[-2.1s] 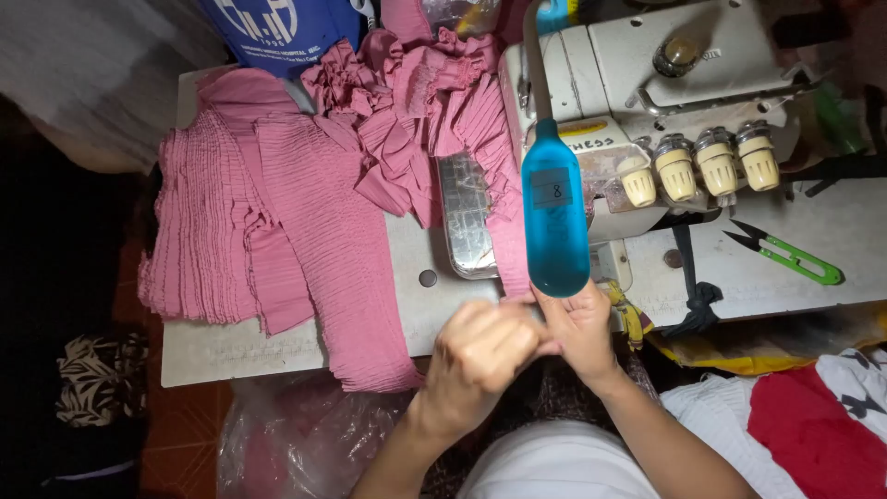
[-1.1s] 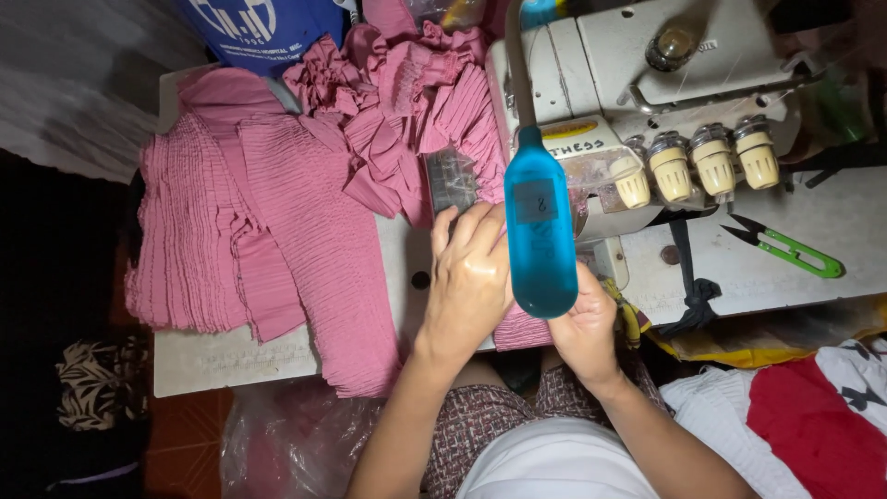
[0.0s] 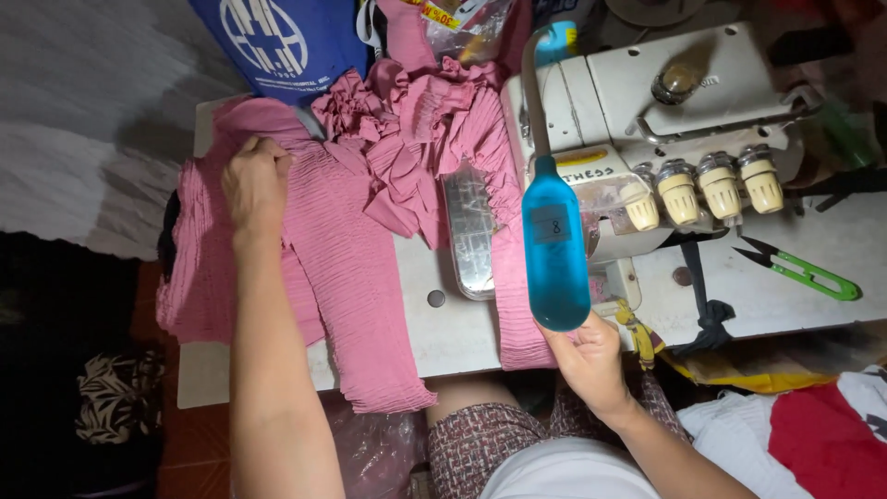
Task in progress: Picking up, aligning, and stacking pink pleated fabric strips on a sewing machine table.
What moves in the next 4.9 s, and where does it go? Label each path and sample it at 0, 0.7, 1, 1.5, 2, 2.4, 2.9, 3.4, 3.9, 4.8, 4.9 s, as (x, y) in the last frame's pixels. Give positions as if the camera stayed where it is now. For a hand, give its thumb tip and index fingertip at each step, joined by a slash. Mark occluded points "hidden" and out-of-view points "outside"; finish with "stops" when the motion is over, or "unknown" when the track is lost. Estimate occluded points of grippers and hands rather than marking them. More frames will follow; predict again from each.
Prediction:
pink pleated fabric strip: (518, 298) (516, 306) (518, 301) (522, 296) (513, 254) (513, 254) (513, 254) hidden hidden hidden hidden
pink pleated fabric strip: (346, 263) (332, 257) (381, 313) (452, 438) (557, 348) (539, 344) (527, 314) (516, 301) stops
pink pleated fabric strip: hidden hidden (352, 271) (352, 271) (352, 271) (352, 271) (352, 271) (352, 271) (344, 266) (331, 229) (356, 269)
left hand: (292, 162)/(285, 160) (247, 145)/(238, 148) (415, 307)/(414, 305) (577, 442)/(593, 455) (549, 311)/(548, 313) (544, 273)/(536, 266) (525, 229)/(516, 230) (274, 167)/(292, 136) (303, 173)/(297, 163) (303, 207)/(306, 201) (360, 261)/(355, 236)
right hand: (539, 324)/(538, 307) (538, 323)/(539, 294) (543, 324)/(552, 297) (548, 321)/(555, 300) (557, 311)/(560, 292) (555, 328)/(578, 280) (554, 322)/(555, 313) (543, 318)/(541, 307) (538, 319)/(538, 297) (540, 322)/(541, 296) (540, 324)/(550, 348)

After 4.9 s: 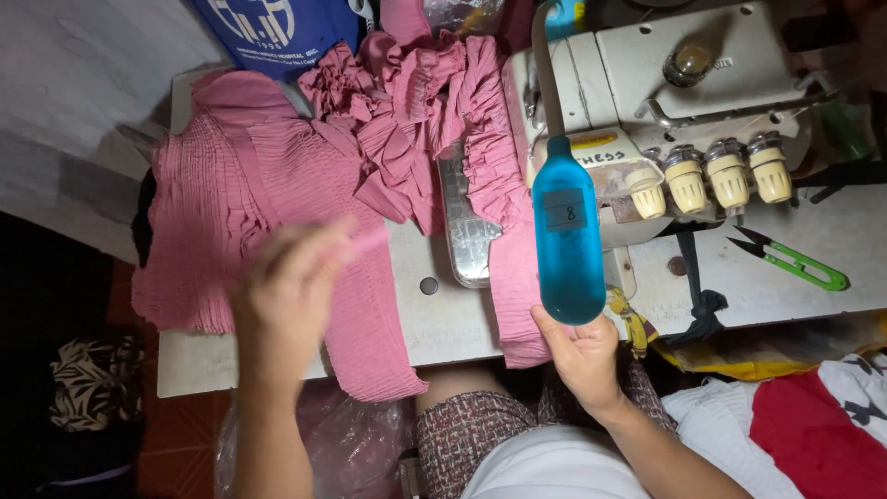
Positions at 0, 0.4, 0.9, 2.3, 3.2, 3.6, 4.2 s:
pink pleated fabric strip: (517, 291) (520, 293) (524, 286) (515, 150) (515, 150) hidden hidden
pink pleated fabric strip: (346, 256) (360, 304) (536, 425) (529, 330) (523, 303) (517, 291) (518, 289)
crumpled bunch of pink fabric strips: (402, 114) (402, 114) (402, 114) (402, 114) (402, 114) (401, 103) (366, 101)
left hand: (349, 248)/(344, 221) (361, 314)/(349, 307) (554, 453)/(526, 427) (511, 240)/(506, 257) (520, 229)/(518, 230) (499, 160)/(468, 82) (208, 90)/(166, 55)
right hand: (534, 314)/(545, 339) (535, 312)/(544, 287) (536, 302)/(544, 289) (540, 309)/(560, 256) (546, 304)/(546, 293) (533, 302)/(529, 283) (530, 304)/(536, 261)

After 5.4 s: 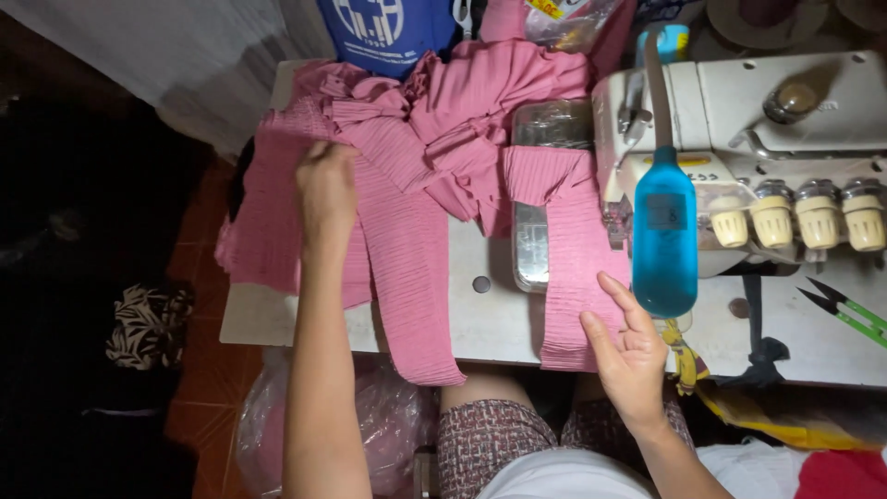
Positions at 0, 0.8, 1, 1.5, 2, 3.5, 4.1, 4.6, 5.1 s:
pink pleated fabric strip: (579, 277) (594, 260) (592, 246) (600, 220) (579, 134) stops
pink pleated fabric strip: (406, 256) (406, 256) (406, 256) (406, 256) (392, 232) (581, 360) (574, 320) (574, 307) (575, 289)
crumpled bunch of pink fabric strips: (450, 118) (475, 106) (466, 110) stops
left hand: (349, 167)/(361, 156) (389, 79)/(400, 49) (348, 138)/(357, 141) (362, 137)/(338, 113) (305, 100)/(294, 107) (576, 297)/(589, 258) (576, 272)/(594, 230) (526, 191)/(530, 161) (455, 300)/(430, 263)
right hand: (587, 317)/(607, 279) (592, 312)/(605, 275) (585, 314)/(602, 274) (591, 309)/(576, 305) (582, 288)/(557, 309) (577, 349)/(558, 343) (569, 353)/(555, 352) (570, 379)/(597, 333) (575, 359)/(603, 316)

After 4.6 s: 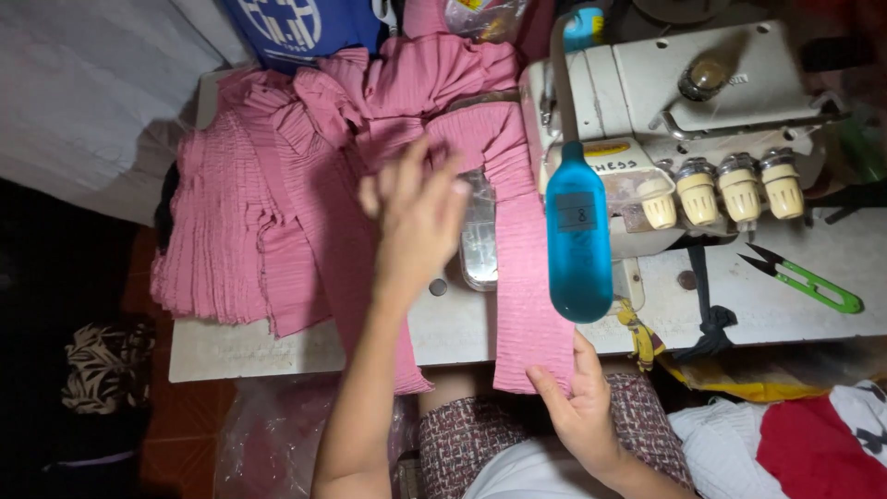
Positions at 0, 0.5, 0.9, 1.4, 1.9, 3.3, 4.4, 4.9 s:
pink pleated fabric strip: (528, 298) (525, 280) (522, 284) (526, 286) (530, 255) (515, 207) (503, 152) (503, 152)
pink pleated fabric strip: (346, 256) (346, 256) (346, 256) (346, 256) (346, 256) (447, 300) (518, 319) (536, 335)
left hand: (462, 187)/(463, 156) (410, 305)/(379, 270) (410, 290)/(391, 261) (338, 210)/(338, 192) (303, 183)/(313, 164) (455, 317)/(473, 316) (524, 257)/(519, 257) (531, 248)/(525, 259)
right hand: (530, 371)/(552, 322) (531, 351)/(555, 304) (531, 343)/(542, 301) (541, 346)/(553, 307) (540, 333)/(556, 289) (524, 303)/(508, 315) (521, 351)/(510, 343) (538, 374)/(524, 370)

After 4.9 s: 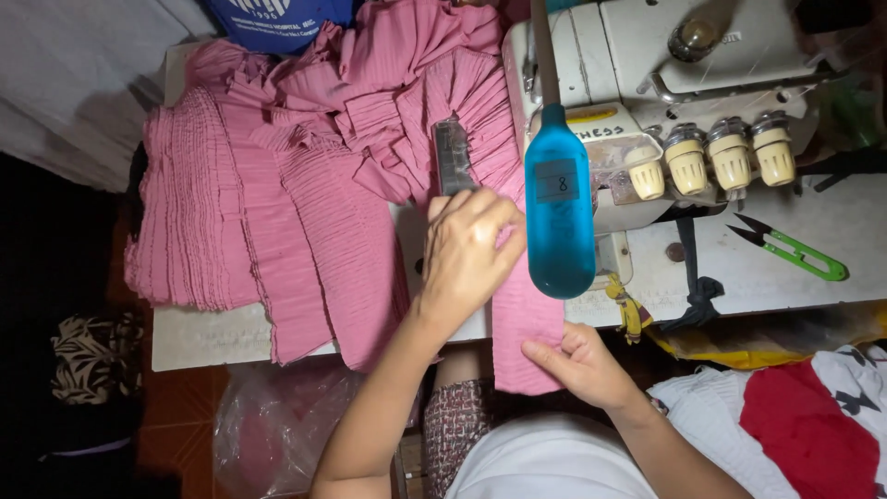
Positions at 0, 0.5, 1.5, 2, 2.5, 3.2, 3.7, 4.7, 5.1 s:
pink pleated fabric strip: (524, 312) (515, 283) (520, 272) (520, 269) (523, 290) (517, 291) (520, 281) (511, 234) (506, 203)
pink pleated fabric strip: hidden hidden (436, 412) (466, 459) (417, 382) (440, 360) (463, 247) outside (354, 238)
left hand: (517, 223)/(512, 234) (518, 209)/(513, 201) (418, 413)/(428, 408) (479, 446)/(464, 401) (440, 381)/(433, 344) (433, 357)/(443, 341) (494, 142)/(504, 147) (311, 10)/(316, 1) (323, 184)/(360, 169)
right hand: (528, 350)/(514, 346) (528, 312)/(511, 315) (525, 289)/(546, 314) (523, 286)/(517, 268) (527, 329)/(521, 298) (528, 348)/(554, 303) (530, 332)/(539, 294) (539, 287)/(541, 256) (536, 270)/(529, 262)

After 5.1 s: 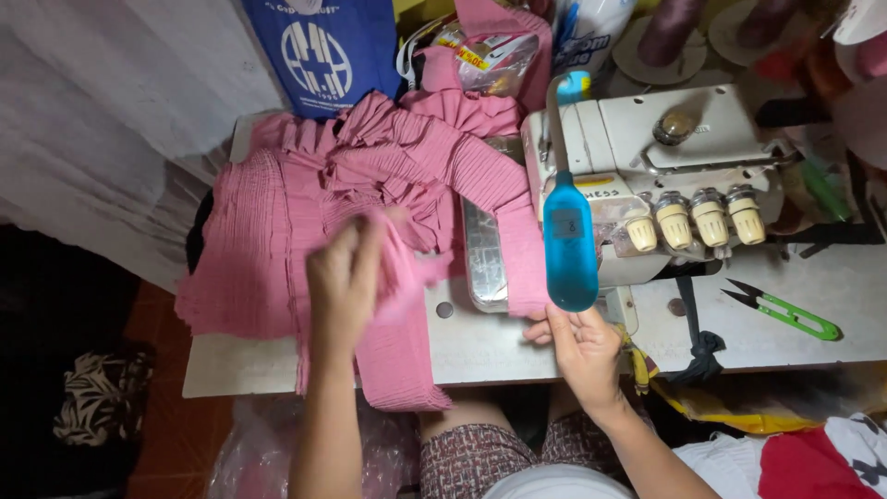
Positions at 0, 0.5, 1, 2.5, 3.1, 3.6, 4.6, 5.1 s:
pink pleated fabric strip: (523, 249) (505, 189) (505, 189) (505, 189) hidden hidden hidden hidden
pink pleated fabric strip: (395, 270) (496, 340) (526, 362) (543, 314) (536, 304) (537, 296) (520, 294) (525, 290)
pink pleated fabric strip: (391, 347) (391, 347) (391, 347) (391, 347) (391, 347) (391, 347) (391, 347) (343, 268)
left hand: (376, 224)/(404, 216) (494, 279)/(527, 293) (515, 296)/(494, 263) (497, 249)/(506, 256) (401, 234)/(402, 238) (324, 213)/(327, 199) (322, 192)/(323, 185) (282, 164)/(282, 161)
right hand: (547, 311)/(541, 304) (504, 375)/(507, 323) (525, 353)/(514, 332) (539, 352)/(529, 333) (539, 348)/(533, 316) (541, 356)/(566, 316) (529, 352)/(540, 315) (529, 341)/(545, 304)

